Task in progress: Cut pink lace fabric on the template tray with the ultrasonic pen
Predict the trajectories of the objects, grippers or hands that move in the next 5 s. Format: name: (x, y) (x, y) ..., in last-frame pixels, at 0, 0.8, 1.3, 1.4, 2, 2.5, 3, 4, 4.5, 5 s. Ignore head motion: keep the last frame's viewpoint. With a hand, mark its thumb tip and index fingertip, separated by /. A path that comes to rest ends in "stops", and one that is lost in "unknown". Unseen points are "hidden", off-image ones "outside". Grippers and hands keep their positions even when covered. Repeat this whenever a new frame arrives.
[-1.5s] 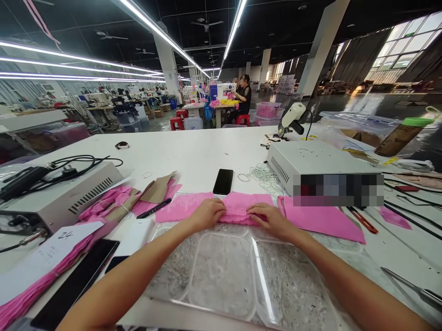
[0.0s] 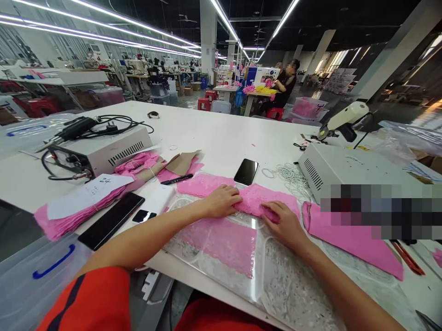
pink lace piece: (266, 201) (265, 199) (264, 199) (263, 199) (261, 198) (287, 201) (324, 286) (323, 282) (316, 279) (316, 279)
plain pink fabric piece: (349, 241) (349, 241) (349, 241) (349, 241) (349, 241) (349, 241) (349, 241) (349, 241) (345, 225) (350, 226)
left hand: (235, 209)/(237, 205) (240, 206)/(239, 206) (245, 204)/(247, 198) (245, 204)/(247, 197) (266, 214)/(256, 209) (279, 201)/(277, 201) (292, 267)/(292, 275) (300, 268)/(299, 272) (323, 224)/(321, 215) (327, 221)/(324, 214)
right hand: (263, 213)/(260, 204) (262, 213)/(259, 209) (263, 212)/(259, 208) (258, 210)/(255, 206) (267, 191)/(264, 193) (321, 191)/(319, 191) (396, 306)/(407, 328) (398, 322)/(388, 307) (358, 243)/(353, 239) (351, 242)/(347, 237)

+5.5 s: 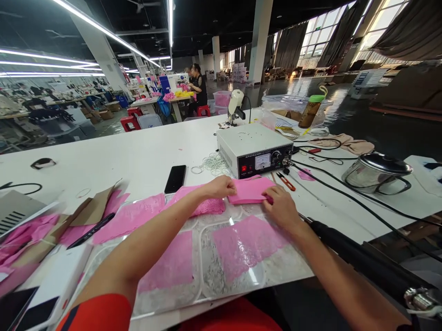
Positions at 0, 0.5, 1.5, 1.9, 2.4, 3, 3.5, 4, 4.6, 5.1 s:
plain pink fabric piece: (251, 189) (248, 242) (250, 244) (250, 244) (248, 242) (251, 242) (250, 243) (253, 237) stops
left hand: (240, 195)/(237, 193) (228, 259)/(224, 265) (233, 275)/(232, 280) (234, 285)/(233, 281) (230, 274)/(232, 281) (225, 271)/(229, 285) (227, 266)/(228, 284) (227, 268)/(230, 281) stops
right hand: (265, 198)/(261, 197) (275, 239)/(266, 242) (287, 241)/(275, 239) (287, 243)/(275, 239) (287, 243)/(279, 241) (290, 245)/(281, 244) (291, 245)/(280, 244) (241, 269)/(239, 278) (237, 266)/(237, 276) (237, 263)/(240, 275)

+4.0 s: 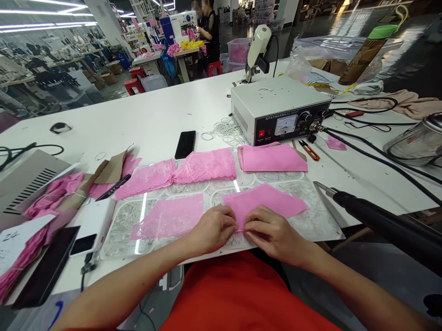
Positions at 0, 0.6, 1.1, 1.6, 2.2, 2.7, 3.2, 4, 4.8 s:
plain pink fabric piece: (264, 201) (259, 201) (259, 201) (261, 201) (261, 201) (266, 197) (250, 200) (153, 226) (159, 223)
left hand: (234, 226)/(237, 236) (235, 226)/(238, 235) (235, 227)/(238, 234) (238, 227)/(239, 232) (234, 226)/(238, 236) (233, 221)/(236, 229) (230, 221)/(233, 227) (180, 207)/(178, 216) (160, 214)/(161, 221)
right hand: (249, 228)/(246, 235) (244, 225)/(243, 233) (245, 223)/(246, 233) (245, 223)/(247, 232) (245, 226)/(243, 231) (249, 222)/(243, 221) (287, 205)/(276, 202) (190, 204)/(181, 206) (202, 199)/(198, 202)

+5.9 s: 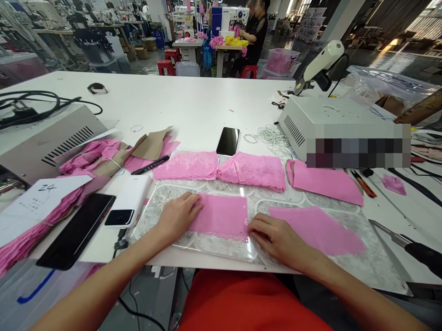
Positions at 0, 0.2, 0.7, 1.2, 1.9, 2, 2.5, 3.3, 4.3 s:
plain pink fabric piece: (215, 215) (215, 215) (215, 214) (215, 215) (220, 206) stops
plain pink fabric piece: (316, 230) (316, 230) (316, 230) (316, 230) (316, 230) (316, 230) (318, 227) (316, 224) (311, 223)
left hand: (198, 204)/(199, 201) (198, 204)/(199, 200) (199, 203)/(200, 199) (199, 203)/(199, 198) (200, 213)/(209, 204) (199, 215)/(210, 204) (268, 233)/(280, 221) (288, 238)/(301, 221) (290, 237)/(301, 220)
right hand: (252, 230)/(250, 236) (253, 231)/(252, 238) (252, 233)/(252, 239) (251, 233)/(251, 241) (248, 238)/(243, 241) (257, 234)/(249, 235) (362, 226)/(349, 221) (371, 237)/(369, 242) (370, 235)/(370, 242)

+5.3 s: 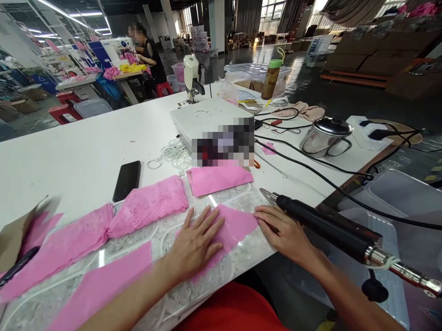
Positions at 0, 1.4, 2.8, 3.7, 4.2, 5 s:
black ultrasonic pen: (326, 227) (324, 231) (363, 225) hidden hidden (263, 262)
left hand: (221, 243)/(224, 219) (226, 245)/(234, 222) (229, 250)/(234, 223) (207, 249)/(218, 233) (179, 285)/(200, 268) (182, 291)/(204, 279)
right hand: (260, 220)/(250, 216) (293, 228)/(312, 206) (336, 217)/(321, 205) unknown

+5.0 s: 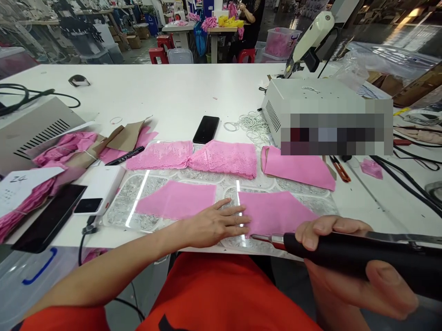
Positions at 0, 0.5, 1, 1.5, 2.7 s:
black ultrasonic pen: (369, 259) (356, 253) (352, 260) (299, 245) (264, 229)
left hand: (231, 230)/(250, 234) (231, 230)/(248, 231) (231, 230)/(248, 232) (190, 229)/(205, 217) (192, 242)/(207, 223)
right hand: (383, 266)/(340, 231) (360, 259)/(327, 229) (346, 258)/(326, 238) (323, 254)/(299, 227) (261, 229)/(252, 211)

